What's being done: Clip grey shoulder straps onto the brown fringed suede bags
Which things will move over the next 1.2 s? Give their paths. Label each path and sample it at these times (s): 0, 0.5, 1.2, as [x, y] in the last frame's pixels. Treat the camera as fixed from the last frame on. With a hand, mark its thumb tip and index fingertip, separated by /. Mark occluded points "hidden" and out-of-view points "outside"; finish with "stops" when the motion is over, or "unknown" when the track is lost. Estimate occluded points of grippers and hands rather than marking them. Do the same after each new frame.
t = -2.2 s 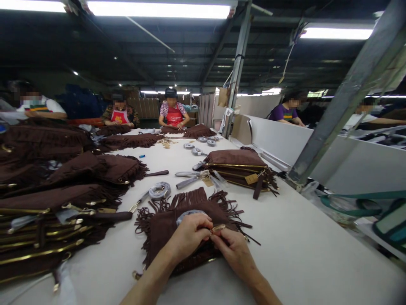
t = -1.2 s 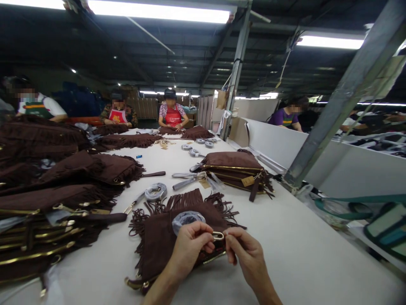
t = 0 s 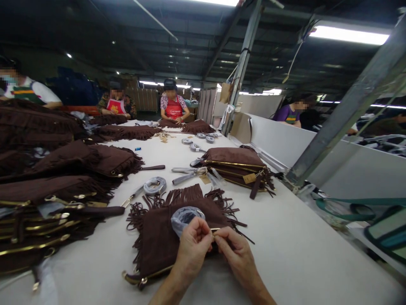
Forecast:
brown fringed suede bag: [176, 230] [181, 229] [193, 230]
coiled grey shoulder strap: [187, 219] [181, 220] [184, 265]
left hand: [216, 235]/[208, 235] [174, 262]/[177, 255] [174, 223]/[174, 231]
right hand: [215, 235]/[213, 244] [186, 234]/[187, 227] [195, 286]/[184, 279]

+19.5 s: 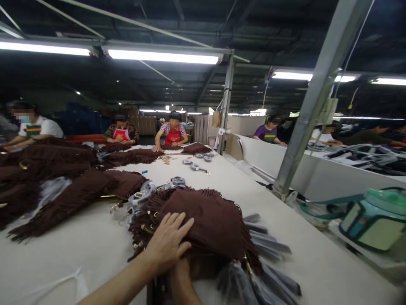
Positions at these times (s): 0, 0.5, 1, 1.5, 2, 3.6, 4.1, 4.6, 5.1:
stack of brown fringed bags: [190, 241] [180, 251] stops
brown fringed suede bag: [203, 220] [195, 221] [199, 219] [197, 222] [197, 221] [197, 221] [197, 221] [206, 222] [201, 225]
left hand: [190, 246]/[195, 221] [223, 285]/[219, 270] [177, 248]/[184, 240] [136, 240]/[145, 231] outside/[80, 269] [154, 294]/[170, 301] unknown

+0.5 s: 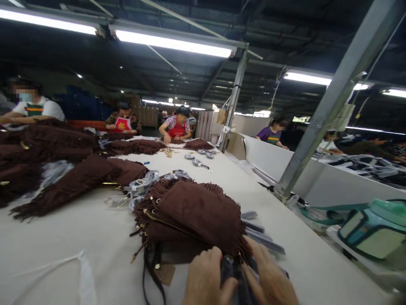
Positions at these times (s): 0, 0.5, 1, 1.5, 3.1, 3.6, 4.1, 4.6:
brown fringed suede bag: [200, 215] [204, 214] [202, 216] [202, 215] [202, 215] [202, 215] [212, 217] [208, 219]
left hand: [226, 279]/[222, 264] [182, 239]/[189, 232] [143, 229]/[151, 220] [54, 284]/[85, 251] [162, 281]/[175, 289] unknown
right hand: [249, 265]/[242, 243] [247, 246]/[234, 243] [212, 245]/[211, 245] unknown

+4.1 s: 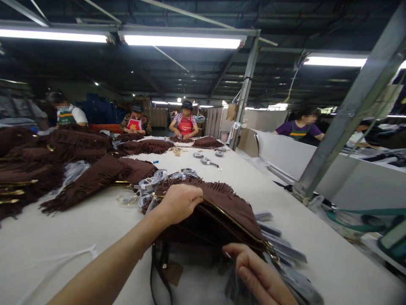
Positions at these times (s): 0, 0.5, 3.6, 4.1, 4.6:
brown fringed suede bag: [219, 216] [214, 218] [195, 196] [195, 196] [205, 204]
coiled grey shoulder strap: hidden hidden [145, 191] [129, 207] [132, 240]
left hand: [200, 199]/[197, 204] [200, 192]/[199, 199] [140, 184]/[137, 187] [133, 224]/[138, 223] [157, 191]/[156, 204]

